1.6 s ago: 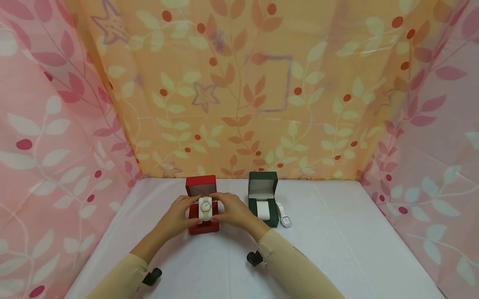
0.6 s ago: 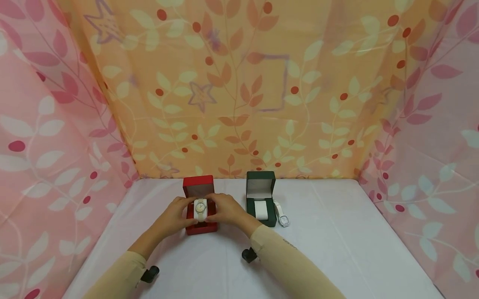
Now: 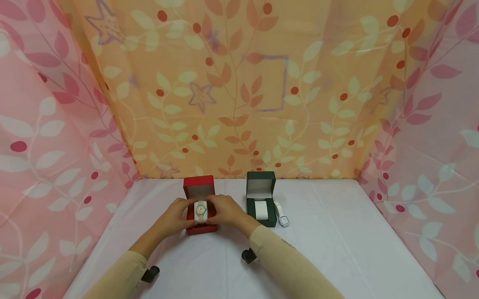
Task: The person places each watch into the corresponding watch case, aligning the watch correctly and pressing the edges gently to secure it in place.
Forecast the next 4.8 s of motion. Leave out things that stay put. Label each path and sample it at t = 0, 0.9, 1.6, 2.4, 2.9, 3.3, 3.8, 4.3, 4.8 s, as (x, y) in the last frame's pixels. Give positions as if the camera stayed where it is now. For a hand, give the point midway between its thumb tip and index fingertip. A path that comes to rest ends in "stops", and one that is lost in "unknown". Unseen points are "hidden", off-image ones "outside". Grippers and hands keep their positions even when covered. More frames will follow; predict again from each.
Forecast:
left hand: (195, 213) (195, 215) (196, 215) (196, 216) (195, 214) (193, 214) (186, 210) (181, 205) (178, 198)
right hand: (203, 212) (203, 214) (204, 214) (204, 213) (204, 211) (206, 208) (211, 202) (217, 196) (218, 189)

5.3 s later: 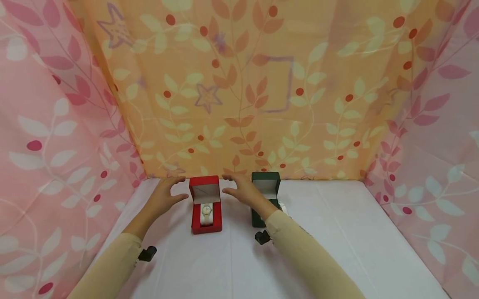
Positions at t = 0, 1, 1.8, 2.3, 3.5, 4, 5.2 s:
left hand: (184, 187) (190, 184) (189, 191) (189, 195) (190, 196) (191, 197) (190, 201)
right hand: (221, 183) (214, 182) (213, 189) (214, 192) (214, 196) (215, 195) (216, 200)

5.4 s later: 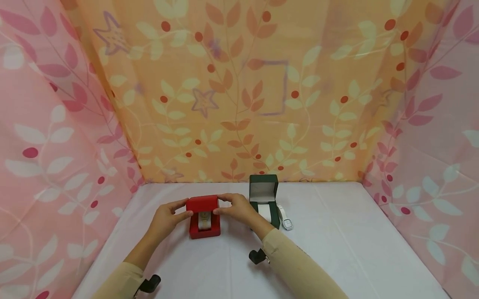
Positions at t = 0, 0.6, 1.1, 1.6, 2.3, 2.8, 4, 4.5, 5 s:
left hand: (188, 206) (189, 208) (189, 211) (189, 212) (189, 216) (189, 219) (189, 224) (189, 224) (198, 222)
right hand: (214, 204) (213, 206) (214, 207) (214, 209) (214, 212) (214, 216) (215, 222) (218, 228) (232, 230)

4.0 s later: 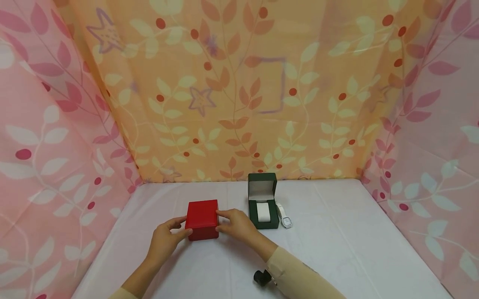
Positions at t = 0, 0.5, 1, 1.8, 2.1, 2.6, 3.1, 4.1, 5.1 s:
left hand: (188, 224) (187, 224) (196, 222) (223, 220) (232, 219) (248, 215) (256, 212) (261, 211) (262, 213)
right hand: (214, 221) (217, 228) (231, 230) (253, 222) (262, 220) (273, 215) (283, 213) (287, 216) (288, 222)

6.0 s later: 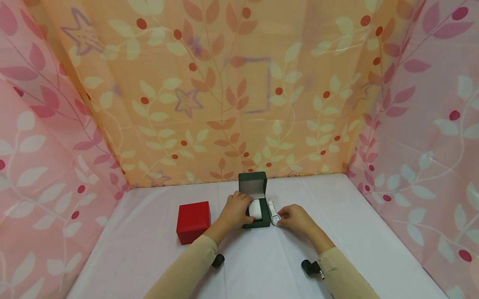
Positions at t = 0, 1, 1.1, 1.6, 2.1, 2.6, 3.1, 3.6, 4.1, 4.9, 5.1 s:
white watch cushion: (255, 209) (255, 207) (255, 207) (256, 206) (248, 209) (238, 217) (234, 221) (238, 225) (242, 226) stops
square-faced watch with white strap: (275, 218) (278, 212) (277, 211) (276, 211) (272, 212) (267, 215) (260, 220) (257, 221) (254, 224) stops
left hand: (253, 211) (253, 209) (253, 209) (255, 207) (246, 210) (237, 220) (231, 225) (236, 228) (239, 229) stops
right hand: (278, 222) (279, 215) (278, 214) (277, 214) (273, 215) (268, 218) (261, 223) (258, 224) (255, 226) stops

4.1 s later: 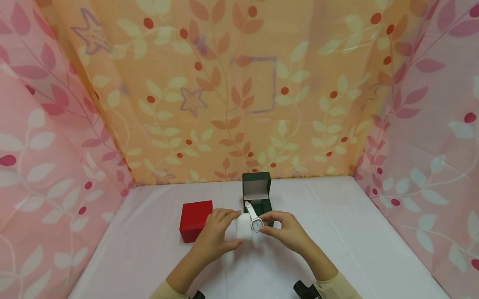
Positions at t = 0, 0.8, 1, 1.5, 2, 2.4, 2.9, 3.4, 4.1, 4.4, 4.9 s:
square-faced watch with white strap: (257, 225) (255, 225) (254, 224) (252, 220) (249, 216) (249, 215) stops

